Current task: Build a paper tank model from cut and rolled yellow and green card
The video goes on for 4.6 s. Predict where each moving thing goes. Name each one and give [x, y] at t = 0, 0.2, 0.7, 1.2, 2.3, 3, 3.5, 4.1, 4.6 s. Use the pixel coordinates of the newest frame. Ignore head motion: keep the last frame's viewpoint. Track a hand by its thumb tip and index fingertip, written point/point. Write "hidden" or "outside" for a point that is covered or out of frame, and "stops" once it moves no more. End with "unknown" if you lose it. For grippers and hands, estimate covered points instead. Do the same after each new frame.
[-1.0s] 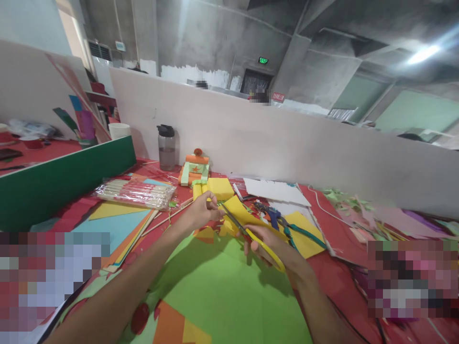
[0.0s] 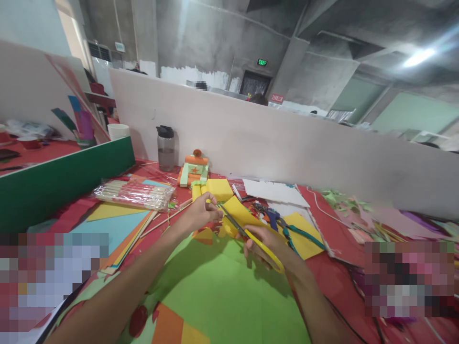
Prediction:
scissors with yellow and red handles: [249, 236] [249, 236] [248, 236] [248, 236] [244, 231] stops
yellow card sheet: [240, 213] [240, 213] [240, 213] [242, 214] [250, 214] [250, 209] [251, 209] [252, 210] [253, 215]
left hand: [229, 213]/[215, 204] [229, 213]/[215, 205] [229, 213]/[215, 204] [230, 216]/[216, 205] [228, 205]/[220, 207] [226, 205]/[220, 209] [226, 205]/[219, 210] [225, 205]/[218, 210] [223, 208]/[218, 212]
right hand: [240, 239]/[236, 238] [240, 239]/[237, 238] [240, 240]/[237, 239] [240, 241]/[235, 238] [239, 232]/[231, 232] [240, 233]/[229, 229] [236, 230]/[228, 230] stops

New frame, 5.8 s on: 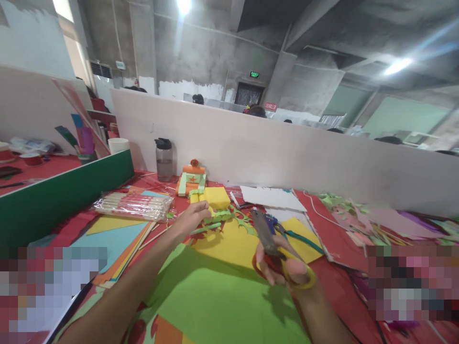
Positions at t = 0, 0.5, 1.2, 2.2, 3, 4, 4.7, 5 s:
scissors with yellow and red handles: [275, 251] [245, 231] [247, 229] [241, 238] [241, 238] [240, 236] stops
small yellow card strip: [210, 209] [228, 234] [231, 232] [219, 218] stops
left hand: [212, 213]/[208, 214] [232, 239]/[225, 241] [237, 235]/[229, 237] [221, 213]/[217, 218] [223, 216]/[218, 221] [227, 217]/[222, 222] [224, 212]/[222, 220] [225, 211]/[221, 220]
right hand: [299, 261]/[255, 259] [231, 236]/[235, 224] [234, 232]/[238, 221] [232, 243]/[231, 237] [231, 245]/[231, 239] [235, 237]/[229, 237] stops

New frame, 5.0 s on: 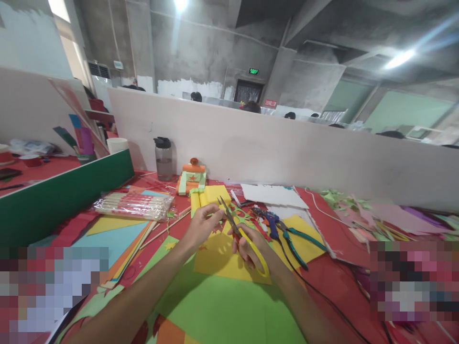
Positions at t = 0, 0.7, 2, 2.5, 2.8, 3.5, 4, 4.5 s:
scissors with yellow and red handles: [240, 233] [240, 233] [251, 224] [241, 233] stops
small yellow card strip: [223, 217] [226, 217] [234, 229] [224, 214] [217, 209] [220, 215] stops
left hand: [226, 209]/[222, 219] [227, 210]/[224, 220] [237, 229]/[232, 233] [223, 213]/[221, 218] [217, 210]/[216, 213] [222, 214]/[218, 219] stops
right hand: [239, 236]/[229, 233] [234, 233]/[228, 232] [236, 228]/[241, 218] [233, 242]/[233, 231] [233, 242]/[231, 234] stops

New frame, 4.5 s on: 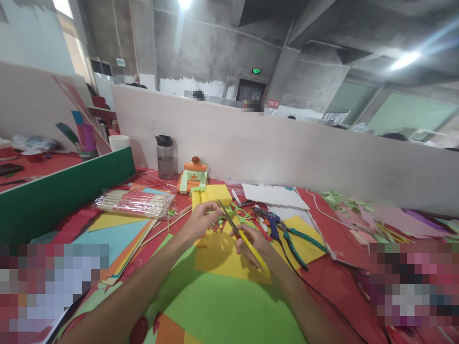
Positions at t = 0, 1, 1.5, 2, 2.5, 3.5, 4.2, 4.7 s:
scissors with yellow and red handles: [241, 235] [241, 233] [240, 234] [240, 234] [244, 232] [249, 225] [242, 230] [238, 241]
small yellow card strip: [222, 215] [224, 215] [224, 216] [226, 216] [227, 221] [235, 230] [224, 219] [201, 209]
left hand: [224, 210]/[220, 216] [229, 211]/[224, 219] [228, 211]/[225, 221] [228, 211]/[224, 222] [228, 214]/[226, 225] [236, 228]/[232, 232] [225, 218]/[223, 221] [208, 214]/[203, 218]
right hand: [231, 239]/[232, 235] [236, 233]/[230, 233] [239, 236]/[230, 235] [237, 235]/[229, 234] [238, 229]/[233, 228] [236, 231]/[239, 220] [235, 233]/[231, 229] [242, 250]/[235, 240]

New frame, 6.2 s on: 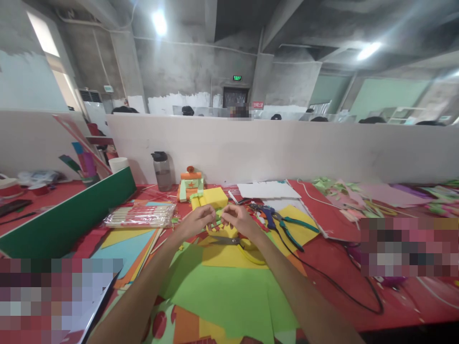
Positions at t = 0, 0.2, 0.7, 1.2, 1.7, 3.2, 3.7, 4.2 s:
small yellow card strip: [219, 212] [218, 216] [219, 218] [221, 218] [221, 219] [217, 224] stops
blue hot glue gun: [266, 211] [266, 211] [266, 211] [266, 211] [266, 211] [264, 209] [265, 200] hidden
left hand: [217, 215]/[215, 219] [218, 215]/[215, 219] [219, 221]/[218, 224] [218, 221]/[217, 224] [217, 224]/[217, 226] stops
right hand: [222, 214]/[222, 218] [220, 219]/[221, 223] [222, 221]/[222, 225] [224, 220]/[224, 225] [224, 223]/[224, 227] [263, 219]/[270, 215] [265, 208]/[269, 210] unknown

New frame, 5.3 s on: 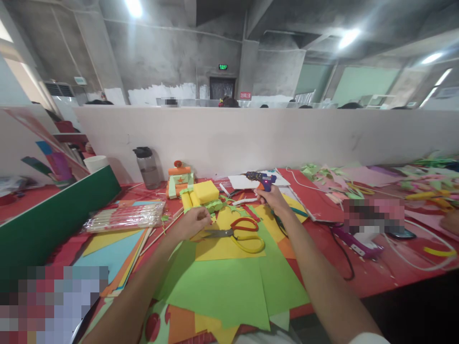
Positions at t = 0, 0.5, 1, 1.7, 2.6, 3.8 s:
small yellow card strip: [210, 218] [204, 210] stops
blue hot glue gun: [264, 180] [252, 183] [234, 200] [231, 204] stops
left hand: [210, 220]/[209, 223] [206, 211]/[205, 214] stops
right hand: [255, 189]/[259, 195] [249, 188]/[252, 199] [232, 207]/[235, 208] stops

